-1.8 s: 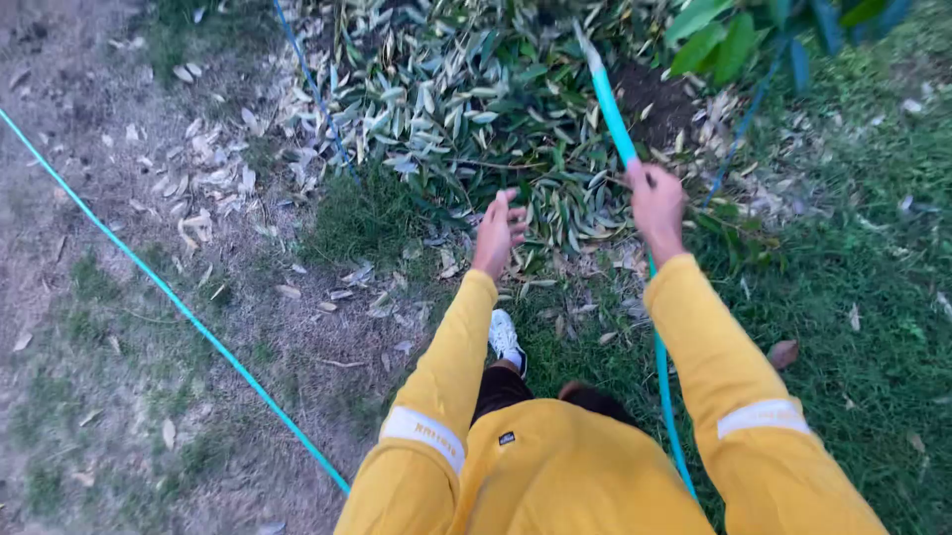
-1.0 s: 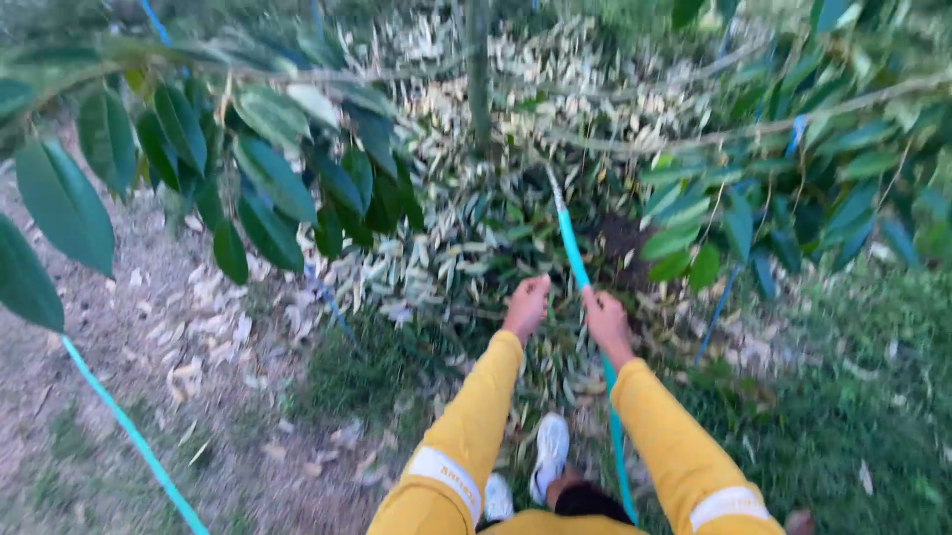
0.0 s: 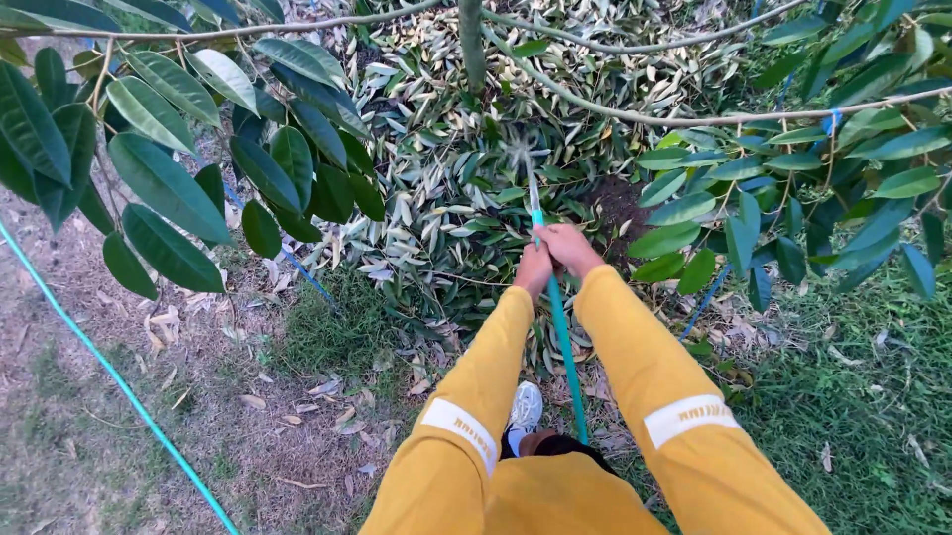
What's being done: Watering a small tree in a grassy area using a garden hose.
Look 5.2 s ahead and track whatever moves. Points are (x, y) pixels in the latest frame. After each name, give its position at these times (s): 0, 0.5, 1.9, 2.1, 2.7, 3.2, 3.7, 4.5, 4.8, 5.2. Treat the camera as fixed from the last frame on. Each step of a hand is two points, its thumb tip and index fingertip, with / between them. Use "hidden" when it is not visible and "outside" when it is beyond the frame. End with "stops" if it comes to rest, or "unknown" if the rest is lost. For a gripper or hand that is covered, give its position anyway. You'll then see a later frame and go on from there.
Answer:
green garden hose: (556, 305) (600, 259) (580, 352) (584, 353) (592, 357) (594, 357) (602, 358) (590, 363) (578, 366) (560, 367)
left hand: (542, 233)/(556, 251) (535, 228)/(539, 238) (488, 261)/(506, 273) (491, 262)/(508, 272) (500, 273)/(508, 281) (498, 268)/(507, 273) (497, 269)/(505, 275) (495, 270)/(507, 269) (482, 277)/(495, 274) (478, 281)/(487, 279)
right hand: (537, 226)/(534, 244) (582, 185)/(582, 212) (575, 271)/(566, 303) (581, 274)/(573, 302) (599, 289)/(584, 321) (598, 283)/(587, 308) (612, 286)/(598, 311) (586, 288)/(578, 318) (575, 295)/(564, 322) (555, 301)/(550, 336)

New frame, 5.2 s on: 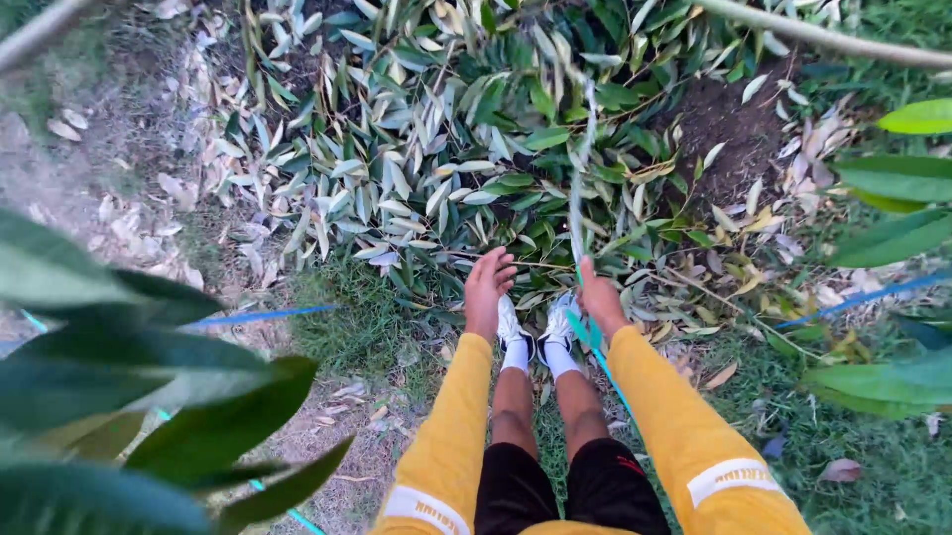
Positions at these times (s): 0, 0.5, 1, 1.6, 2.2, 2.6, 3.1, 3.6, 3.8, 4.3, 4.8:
green garden hose: (592, 334) (576, 285) (561, 290) (514, 235) (515, 225) (504, 237) (500, 234) (509, 232) (519, 227) (547, 272) (540, 278)
left hand: (491, 257)/(502, 249) (484, 292)/(495, 290) (481, 303)/(491, 302) (481, 292)/(492, 293) (475, 266)/(489, 267) (480, 275)/(493, 276) (472, 264)/(486, 264) (469, 266)/(486, 267) (462, 256)/(484, 257) (461, 218)/(486, 218) (489, 225)/(514, 227)
right hand: (583, 259)/(578, 297) (587, 214)/(573, 245) (532, 217)/(534, 254) (515, 218)/(519, 257) (517, 207)/(518, 246) (506, 218)/(512, 259) (503, 216)/(509, 255) (512, 213)/(512, 252) (524, 207)/(518, 243) (526, 194)/(523, 236) (518, 206)/(514, 244)

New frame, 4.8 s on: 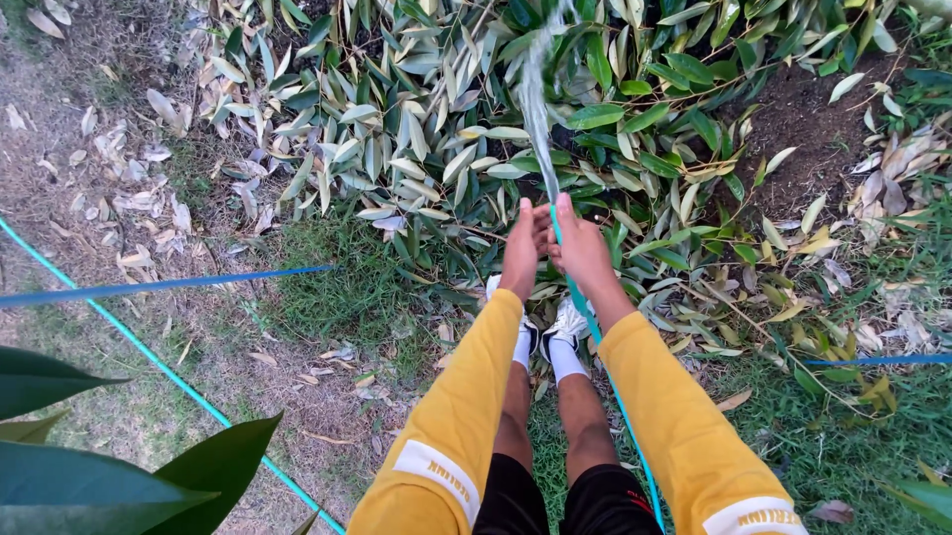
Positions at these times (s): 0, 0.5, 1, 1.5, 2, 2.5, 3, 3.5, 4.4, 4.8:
green garden hose: (576, 293) (513, 191) (515, 185) (516, 189) (510, 201) (501, 202) (501, 201) (503, 204) (517, 206) (536, 199)
left hand: (523, 207)/(552, 210) (508, 195)/(552, 201) (501, 189)/(536, 197) (503, 191)/(538, 196) (494, 195)/(524, 196) (483, 200)/(507, 195) (482, 199)/(518, 199) (487, 203)/(517, 198) (502, 198)/(528, 198) (519, 191)/(540, 194)
right hand: (566, 200)/(551, 241) (516, 183)/(523, 221) (520, 177)/(519, 216) (526, 177)/(520, 220) (520, 174)/(515, 219) (512, 176)/(507, 221) (508, 176)/(512, 220) (511, 184)/(511, 227) (529, 187)/(521, 225) (551, 182)/(533, 220)

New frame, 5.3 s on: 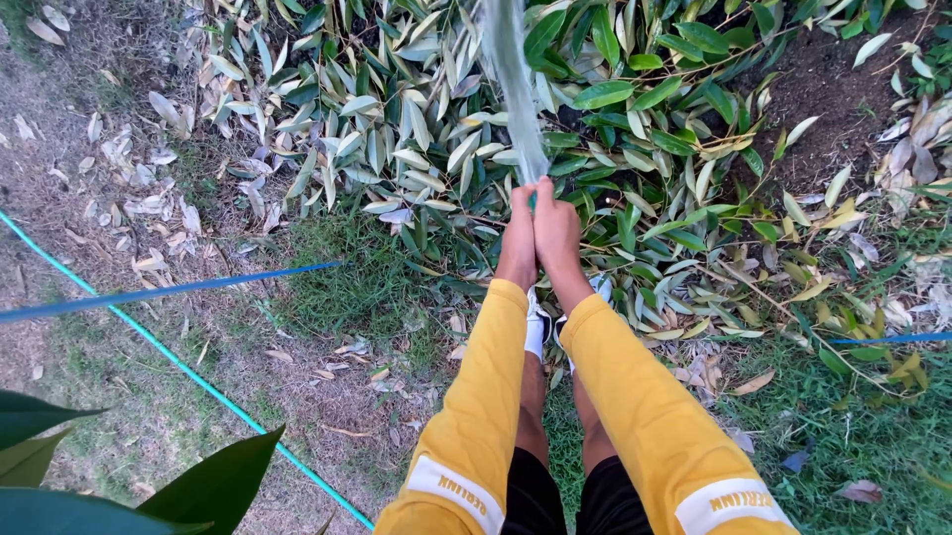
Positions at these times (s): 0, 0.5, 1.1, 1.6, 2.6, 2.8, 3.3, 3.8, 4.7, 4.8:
green garden hose: (533, 199) (534, 210) (547, 233) (554, 262) (565, 216) (569, 230) (600, 110) (618, 145) (557, 206) (557, 210)
left hand: (523, 188)/(547, 191) (517, 200)/(544, 201) (531, 221)/(552, 223) (546, 243)/(570, 253) (551, 211)/(581, 240) (540, 175)/(567, 203) (575, 165)/(607, 177) (555, 165)/(575, 174) (570, 228)/(576, 238) (570, 229)/(576, 242)
right hand: (545, 180)/(535, 219) (546, 189)/(536, 226) (557, 214)/(549, 250) (562, 239)/(554, 269) (599, 222)/(565, 239) (613, 272)/(578, 298) (610, 136)/(599, 166) (632, 182)/(617, 209) (576, 253)/(564, 274) (578, 253)/(563, 275)

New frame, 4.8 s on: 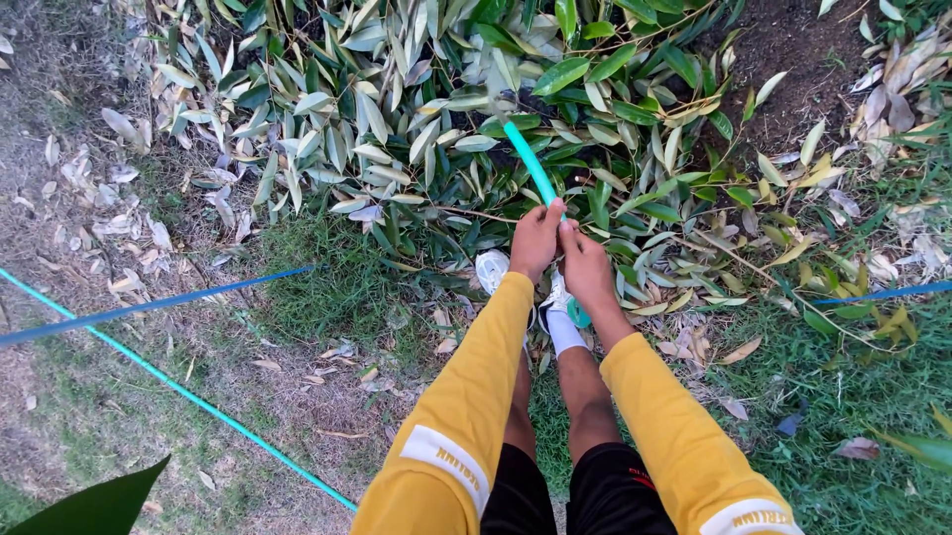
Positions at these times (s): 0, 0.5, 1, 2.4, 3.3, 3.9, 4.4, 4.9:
green garden hose: (541, 181) (549, 177) (491, 157) (513, 197) (594, 119) (593, 110) (628, 123) (673, 133)
left hand: (557, 200)/(565, 213) (560, 205)/(567, 215) (499, 166)/(514, 180) (509, 201)/(520, 225) (577, 141)/(586, 155) (579, 138)/(590, 141) (609, 148)/(614, 163) (656, 159)/(645, 167)
right hand: (565, 224)/(553, 249) (562, 226)/(552, 251) (531, 254)/(531, 274) (524, 281)/(521, 306) (553, 256)/(535, 275) (558, 253)/(541, 273) (557, 266)/(544, 276) (559, 272)/(558, 256)

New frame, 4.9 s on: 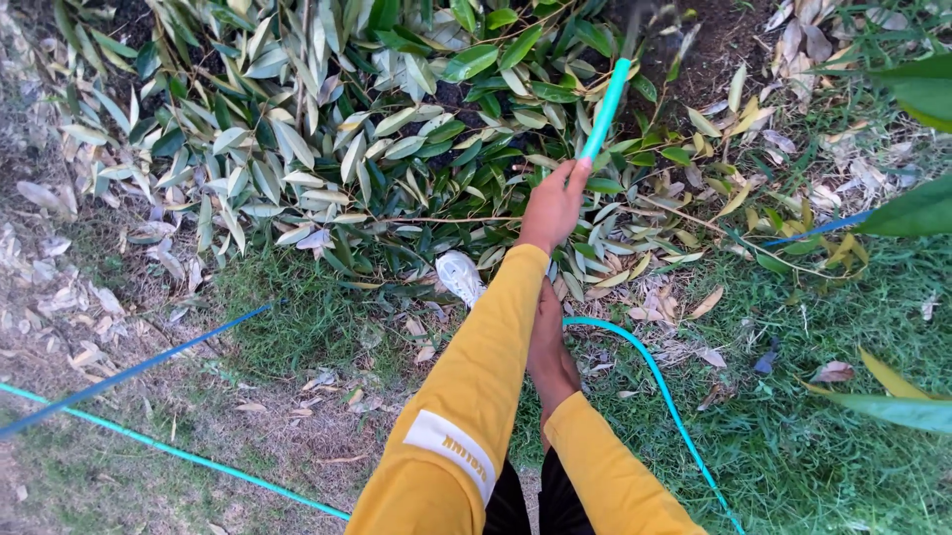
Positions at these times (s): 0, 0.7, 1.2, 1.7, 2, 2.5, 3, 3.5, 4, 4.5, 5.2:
green garden hose: (598, 134) (651, 132) (671, 152) (652, 155) (624, 176) (600, 175) (593, 188) (559, 146) (506, 91) (398, 66) (452, 102)
left hand: (587, 163)/(582, 169) (630, 155)/(622, 160) (646, 171)/(636, 172) (629, 180)/(621, 182) (605, 193)/(599, 199) (585, 196)/(578, 213) (580, 205)/(572, 224) (552, 169)/(559, 188) (507, 132)/(522, 133) (406, 93)/(438, 84) (462, 138)/(484, 149)
right hand: (518, 290)/(515, 274) (541, 270)/(531, 261) (551, 266)/(531, 259) (554, 276)/(532, 268) (530, 291)/(516, 278) (533, 296)/(515, 292) (531, 302)/(513, 298) (533, 282)/(511, 283) (523, 260)/(511, 276) (497, 226)/(497, 244) (524, 237)/(528, 263)

